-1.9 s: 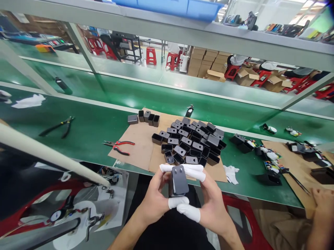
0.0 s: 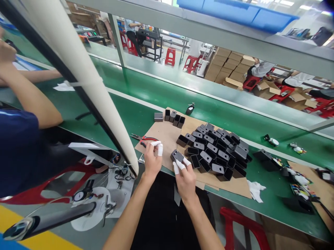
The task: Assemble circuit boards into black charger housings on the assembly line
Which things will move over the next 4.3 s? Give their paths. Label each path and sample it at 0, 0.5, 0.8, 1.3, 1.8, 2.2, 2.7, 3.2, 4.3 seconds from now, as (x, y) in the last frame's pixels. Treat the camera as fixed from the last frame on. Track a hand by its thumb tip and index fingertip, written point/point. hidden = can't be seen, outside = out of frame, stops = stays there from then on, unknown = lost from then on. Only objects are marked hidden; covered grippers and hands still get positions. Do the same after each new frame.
black charger housing with plug: (178, 158) (177, 157) (174, 157) (173, 154) (171, 156) (186, 159) (188, 160) (174, 153) (174, 155)
right hand: (177, 165)/(175, 160) (176, 167)/(173, 161) (174, 166)/(171, 161) (173, 163)/(169, 157) (171, 163)/(168, 160) (190, 162)/(187, 157) (193, 162)/(188, 154) (174, 161)/(171, 156) (173, 163)/(174, 155)

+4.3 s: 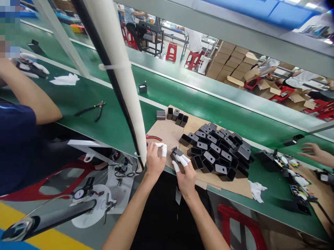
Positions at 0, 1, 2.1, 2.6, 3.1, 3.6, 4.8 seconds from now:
black charger housing with plug: (177, 155) (176, 155) (183, 160) (194, 167) (197, 162) (209, 170) (184, 155)
left hand: (164, 146)/(165, 148) (164, 146)/(164, 147) (166, 146)/(165, 148) (165, 147)/(165, 148) (171, 152)/(171, 151) (217, 182)/(210, 158) (168, 150)/(167, 145)
right hand: (177, 163)/(177, 155) (176, 164)/(175, 156) (190, 163)/(188, 155) (196, 168)/(192, 161) (201, 163)/(196, 156) (209, 172)/(201, 168) (183, 164)/(181, 158)

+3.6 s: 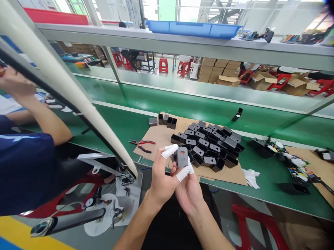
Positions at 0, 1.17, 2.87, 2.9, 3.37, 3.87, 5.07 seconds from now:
black charger housing with plug: (182, 157) (172, 152) (165, 150) (165, 149) (163, 151) (172, 155) (165, 152)
left hand: (187, 165)/(177, 146) (158, 149)/(156, 146) unknown
right hand: (184, 159)/(179, 158) (172, 160)/(170, 155) (166, 157)/(164, 152) (166, 156)/(164, 151) (163, 157)/(164, 153) (174, 156)/(171, 152) (167, 160)/(165, 154)

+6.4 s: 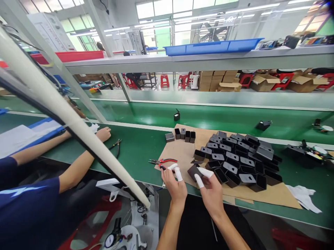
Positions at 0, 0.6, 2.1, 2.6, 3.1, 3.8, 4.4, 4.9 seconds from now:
black charger housing with plug: (194, 172) (221, 172) (234, 207) (226, 191) (208, 178) (206, 179) (203, 177) (203, 176)
left hand: (176, 169)/(178, 168) (178, 168)/(179, 167) (248, 230)/(215, 182) (230, 209)/(215, 177) (211, 189)/(207, 169) (208, 189)/(206, 172) (210, 185)/(199, 168) (212, 176)/(196, 168)
right hand: (198, 175)/(199, 169) (224, 175)/(219, 165) (239, 198)/(221, 204) (228, 183)/(219, 187) (209, 172)/(203, 170) (208, 173)/(201, 169) (208, 173)/(203, 172) (210, 173)/(199, 173)

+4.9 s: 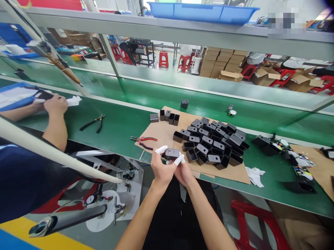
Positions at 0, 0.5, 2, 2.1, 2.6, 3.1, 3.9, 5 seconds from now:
black charger housing with plug: (172, 153) (169, 155) (167, 149) (166, 149) (160, 137) (159, 143) (160, 143) (169, 147)
green circuit board with black cap: (231, 111) (231, 111) (231, 111) (231, 111) (231, 111) (231, 111) (180, 97) (214, 195)
left hand: (179, 154)/(166, 146) (178, 159)/(162, 150) (155, 146)/(155, 142) (154, 146)/(155, 142) (148, 144)/(152, 142) (147, 144)/(151, 142) (159, 150)/(154, 142) (168, 148)/(168, 144)
right hand: (179, 152)/(170, 151) (178, 155)/(174, 157) (168, 158)/(165, 150) (167, 157)/(164, 150) (159, 143)/(158, 139) (158, 150)/(156, 144) (180, 99)/(184, 98) (203, 202)/(204, 189)

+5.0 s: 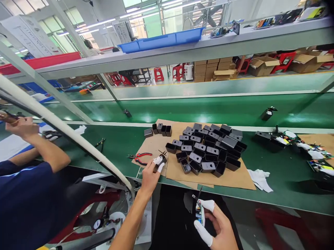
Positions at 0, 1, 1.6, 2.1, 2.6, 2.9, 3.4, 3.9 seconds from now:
black charger housing with plug: (161, 161) (156, 159) (162, 170) (142, 182) (149, 181) (153, 177) stops
green circuit board with black cap: (199, 211) (197, 217) (193, 211) (167, 179) (158, 160) (161, 159) stops
left hand: (160, 163)/(161, 158) (154, 160)/(152, 156) (153, 180)/(155, 165) (148, 185)/(135, 180) (151, 186)/(143, 181) (156, 177)/(152, 177) (157, 183)/(154, 180) (159, 181)/(153, 173)
right hand: (196, 219)/(198, 203) (193, 227)/(194, 207) (189, 218)/(190, 203) (165, 185)/(165, 172) (154, 170)/(155, 161) (155, 172)/(152, 168) (156, 178)/(154, 179) (160, 182)/(152, 178)

